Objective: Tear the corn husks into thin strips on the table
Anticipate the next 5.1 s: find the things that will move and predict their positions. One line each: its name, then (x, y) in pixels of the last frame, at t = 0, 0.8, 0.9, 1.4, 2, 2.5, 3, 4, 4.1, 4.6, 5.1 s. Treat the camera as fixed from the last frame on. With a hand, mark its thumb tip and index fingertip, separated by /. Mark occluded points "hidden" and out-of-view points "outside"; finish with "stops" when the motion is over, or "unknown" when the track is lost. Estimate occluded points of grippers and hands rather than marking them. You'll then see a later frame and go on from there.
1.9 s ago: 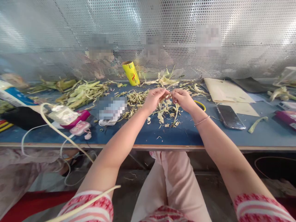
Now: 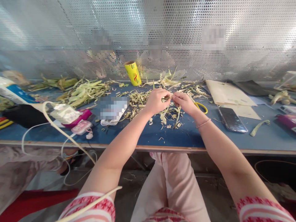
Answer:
small pale corn husk piece: (168, 97) (161, 96) (161, 95) (169, 99) (167, 98) (170, 99) (172, 99) (165, 99) (165, 98) (170, 97) (173, 98)
left hand: (170, 100)/(169, 101) (164, 98)/(163, 99) (165, 98)/(163, 99) (171, 104)/(168, 104) (168, 99)/(167, 99) (172, 102)/(170, 101) (173, 103)/(171, 102) (166, 94)/(164, 95) (166, 94)/(164, 95) (175, 103)/(170, 103) (175, 102)/(172, 102)
right hand: (170, 96)/(176, 102) (167, 113)/(167, 114) (168, 110)/(168, 110) (172, 96)/(174, 96) (176, 91)/(180, 93) (175, 91)/(178, 93) (174, 93)/(176, 94) (167, 102)/(166, 104) (167, 101)/(167, 103) (173, 95)/(173, 96) (173, 95)/(175, 95)

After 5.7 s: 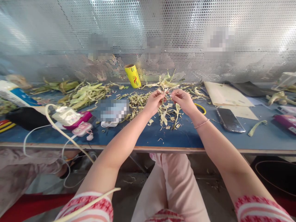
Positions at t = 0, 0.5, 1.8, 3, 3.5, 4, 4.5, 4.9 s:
left hand: (166, 94)/(163, 96) (163, 92)/(162, 93) (170, 95)/(166, 98) (171, 97)/(168, 97) (171, 96)/(166, 98) stops
right hand: (170, 96)/(171, 96) (171, 96)/(172, 97) (169, 94)/(172, 97) (169, 94)/(173, 97) (172, 89)/(176, 93) (174, 88)/(177, 93) (172, 94)/(174, 96) (175, 89)/(178, 92)

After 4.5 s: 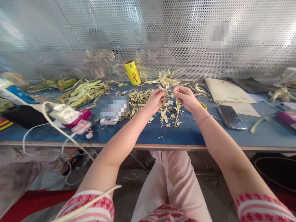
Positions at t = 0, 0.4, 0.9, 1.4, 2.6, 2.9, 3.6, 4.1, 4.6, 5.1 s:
small pale corn husk piece: (166, 91) (168, 91) (168, 92) (168, 91) (168, 92) (169, 92) (171, 94) (172, 95) (174, 94) (177, 95)
left hand: (168, 90)/(164, 93) (170, 92)/(166, 94) (168, 90)/(165, 93) (168, 89)/(165, 91) (170, 91)/(168, 91) (171, 92)/(168, 93) (172, 96)/(172, 96) (171, 96)/(172, 96) (172, 98)/(175, 98) (173, 100)/(176, 101)
right hand: (173, 91)/(175, 93) (176, 85)/(179, 88) (170, 91)/(175, 94) (172, 87)/(176, 91) (169, 94)/(173, 93) (173, 94)/(173, 95) (177, 93)/(171, 92) (178, 92)/(173, 92) (174, 93)/(174, 94) (175, 97)/(174, 97)

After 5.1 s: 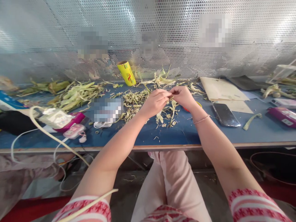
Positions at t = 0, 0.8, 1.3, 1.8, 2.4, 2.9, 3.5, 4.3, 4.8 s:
small pale corn husk piece: (171, 95) (171, 95) (165, 94) (164, 93) (164, 93) (164, 90) (168, 96) (164, 92) (163, 92)
left hand: (167, 100)/(171, 100) (167, 102)/(172, 102) (164, 96)/(165, 97) (164, 93)/(163, 94) (164, 94)/(162, 94) (165, 93)/(163, 93) (170, 99)/(168, 98) (165, 93)/(162, 96) (163, 92)/(160, 94)
right hand: (169, 97)/(169, 97) (170, 97)/(169, 98) (167, 95)/(166, 94) (165, 94)/(166, 93) (168, 87)/(170, 90) (168, 85)/(171, 89) (167, 87)/(168, 90) (169, 84)/(170, 90) (163, 91)/(169, 93)

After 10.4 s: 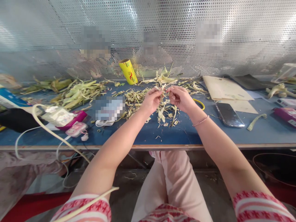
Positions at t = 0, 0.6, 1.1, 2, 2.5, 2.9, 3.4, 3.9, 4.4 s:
small pale corn husk piece: (163, 90) (166, 90) (166, 89) (167, 94) (167, 93) (168, 93) (167, 95) (168, 94) (167, 91)
left hand: (164, 91)/(161, 92) (167, 94)/(164, 95) (167, 93)/(164, 95) (169, 95)/(167, 95) (171, 94)/(168, 95) (173, 95)/(168, 96) (173, 96)/(168, 96) (171, 93)/(167, 96) (169, 93)/(166, 95)

